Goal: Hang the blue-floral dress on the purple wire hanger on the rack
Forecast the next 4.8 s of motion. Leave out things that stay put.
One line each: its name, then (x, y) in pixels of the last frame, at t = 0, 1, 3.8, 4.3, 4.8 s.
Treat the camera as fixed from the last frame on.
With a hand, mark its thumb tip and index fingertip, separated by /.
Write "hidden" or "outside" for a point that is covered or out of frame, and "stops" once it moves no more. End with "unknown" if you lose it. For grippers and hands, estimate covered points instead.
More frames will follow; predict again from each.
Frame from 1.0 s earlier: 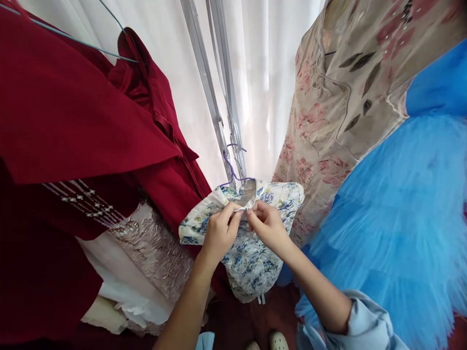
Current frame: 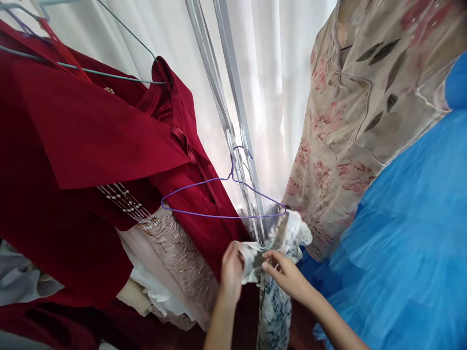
blue-floral dress: (277, 272) (284, 309) (216, 268) (229, 248) (242, 254)
purple wire hanger: (229, 187) (229, 187) hidden hidden (250, 186)
right hand: (265, 262)/(264, 266) (288, 266)/(284, 274) (236, 305)/(230, 278) (269, 272)/(261, 281) (263, 270)/(262, 271)

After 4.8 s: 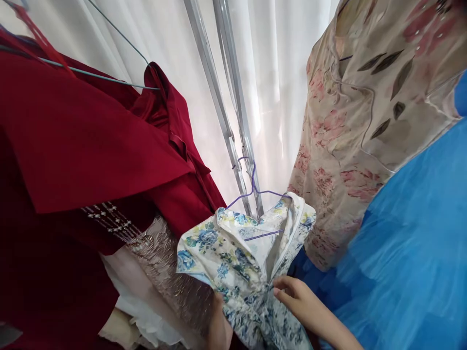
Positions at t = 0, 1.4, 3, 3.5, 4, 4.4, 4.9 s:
blue-floral dress: (248, 272) (271, 259) (282, 258) (277, 261) (281, 254) (298, 308) (307, 334)
right hand: (273, 290)/(271, 291) (269, 230)/(270, 239) (273, 272)/(277, 278) (281, 295)/(282, 301) (280, 290)/(283, 295) (289, 261)/(298, 286) (306, 324)/(308, 326)

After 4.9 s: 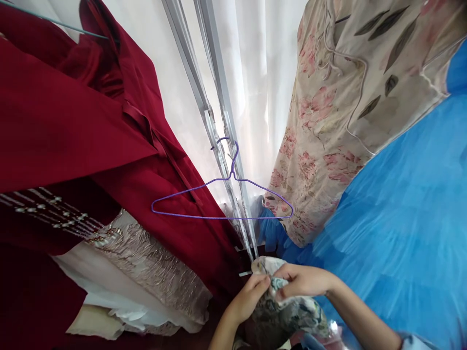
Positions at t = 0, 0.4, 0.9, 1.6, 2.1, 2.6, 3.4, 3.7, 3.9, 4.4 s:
blue-floral dress: (285, 306) (290, 272) (243, 255) (239, 238) (250, 244) (248, 248) (252, 244) (249, 249) (261, 252) (274, 250)
purple wire hanger: (231, 186) (231, 186) (225, 187) (231, 181) (236, 181) (234, 179) (239, 181) (237, 184) (242, 182) (254, 172)
left hand: (269, 277)/(272, 282) (249, 293)/(241, 303) (164, 252)/(174, 246) (162, 203)/(174, 202) (168, 207)/(179, 200) (161, 198)/(170, 191) (159, 187)/(174, 183) (191, 183)/(204, 177) (218, 190)/(220, 181) (237, 178)/(242, 175)
right hand: (284, 299)/(285, 300) (308, 211)/(302, 212) (267, 202)/(258, 192) (273, 194)/(261, 183) (276, 195)/(263, 182) (274, 201)/(260, 188) (277, 198)/(265, 187) (278, 199)/(265, 188) (282, 194)/(269, 185) (301, 186)/(296, 195)

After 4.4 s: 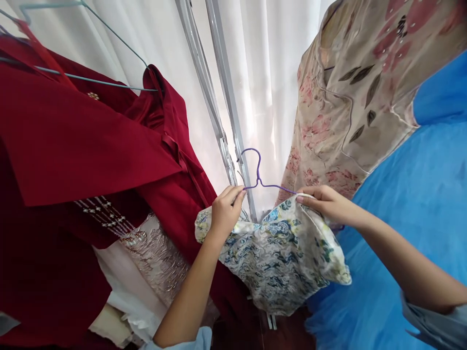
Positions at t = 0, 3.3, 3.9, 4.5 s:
blue-floral dress: (276, 258) (236, 271) (255, 253) (247, 250)
purple wire hanger: (259, 187) (234, 197) stops
left hand: (245, 192)/(249, 189) (203, 305)/(223, 285) (241, 296)/(234, 284) (247, 290)/(253, 289)
right hand: (299, 200)/(297, 209) (261, 262)/(263, 281) (261, 286)/(266, 310) (239, 232)/(235, 248)

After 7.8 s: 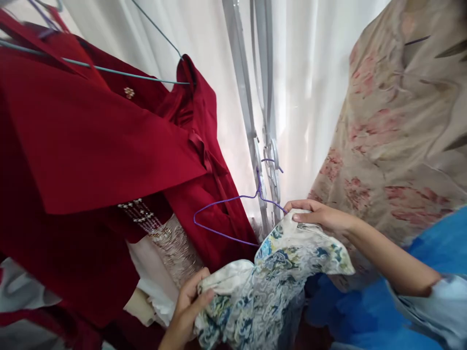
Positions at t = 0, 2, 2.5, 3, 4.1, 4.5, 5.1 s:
blue-floral dress: (266, 287) (260, 269) (234, 266) (248, 266) (254, 269) (275, 259) (283, 263)
purple wire hanger: (255, 204) hidden hidden (270, 208) stops
right hand: (291, 213)/(285, 211) outside/(282, 342) (284, 308)/(278, 302) (268, 283)/(270, 288) (273, 305)/(275, 319) (286, 304)/(292, 316) (289, 237)/(286, 241)

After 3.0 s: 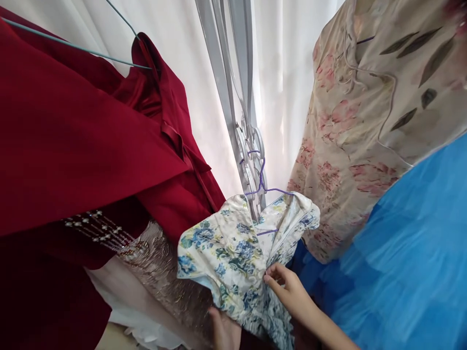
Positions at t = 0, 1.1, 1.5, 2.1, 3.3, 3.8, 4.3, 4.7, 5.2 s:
blue-floral dress: (244, 262) (251, 265) (270, 250) (279, 252) (288, 250) (321, 307) outside (338, 349) (288, 292)
right hand: (266, 275)/(268, 280) (273, 295)/(277, 308) (286, 290)/(293, 300) (284, 224)/(282, 229) (287, 283)/(290, 288) (300, 280)/(304, 300) unknown

